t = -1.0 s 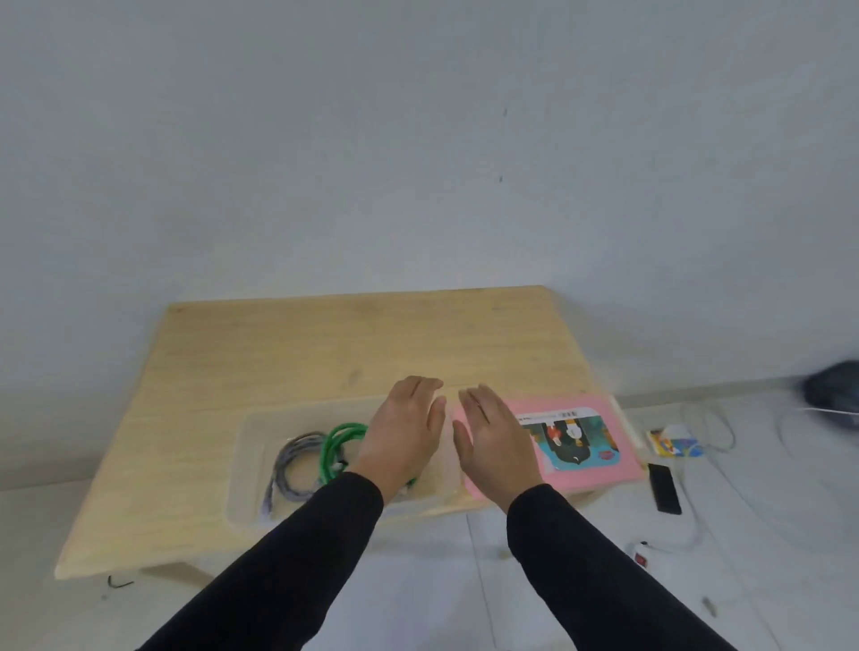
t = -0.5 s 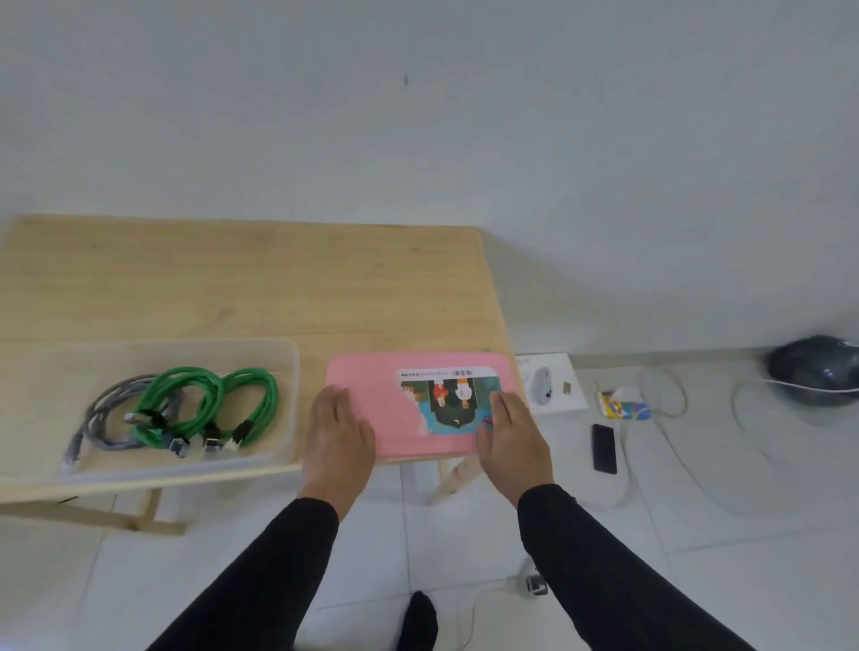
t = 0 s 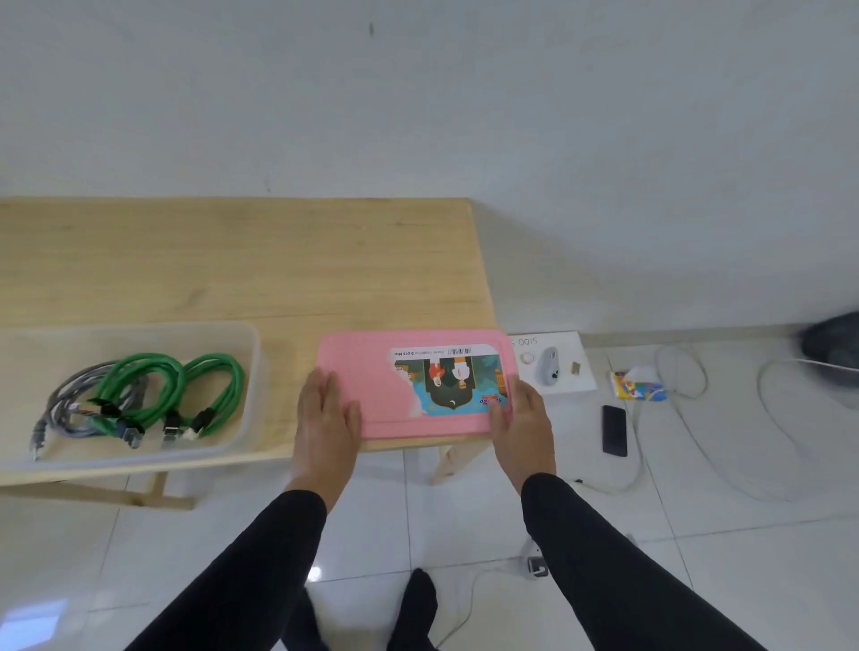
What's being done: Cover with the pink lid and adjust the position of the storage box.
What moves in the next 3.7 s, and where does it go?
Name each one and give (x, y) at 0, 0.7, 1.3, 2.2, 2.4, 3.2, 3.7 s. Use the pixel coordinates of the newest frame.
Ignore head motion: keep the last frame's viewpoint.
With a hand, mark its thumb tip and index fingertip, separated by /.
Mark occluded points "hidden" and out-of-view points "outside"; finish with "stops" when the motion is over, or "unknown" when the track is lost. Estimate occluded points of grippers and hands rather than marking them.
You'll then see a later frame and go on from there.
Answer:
pink lid with cartoon sticker: (416, 384) (237, 304) (52, 405) (61, 399) (62, 395) (183, 183) (184, 177)
clear plastic storage box: (123, 397) (123, 397) (123, 397) (137, 459) (136, 460) (221, 259) (221, 253)
left hand: (351, 399)/(327, 371) (126, 319)/(111, 285) outside outside outside (104, 199)/(101, 178) (111, 193)/(110, 171)
right hand: (495, 397)/(513, 372) (367, 321)/(391, 284) (201, 407)/(235, 370) (210, 401)/(236, 358) (213, 400)/(233, 358) (273, 204)/(290, 185) (269, 198)/(287, 177)

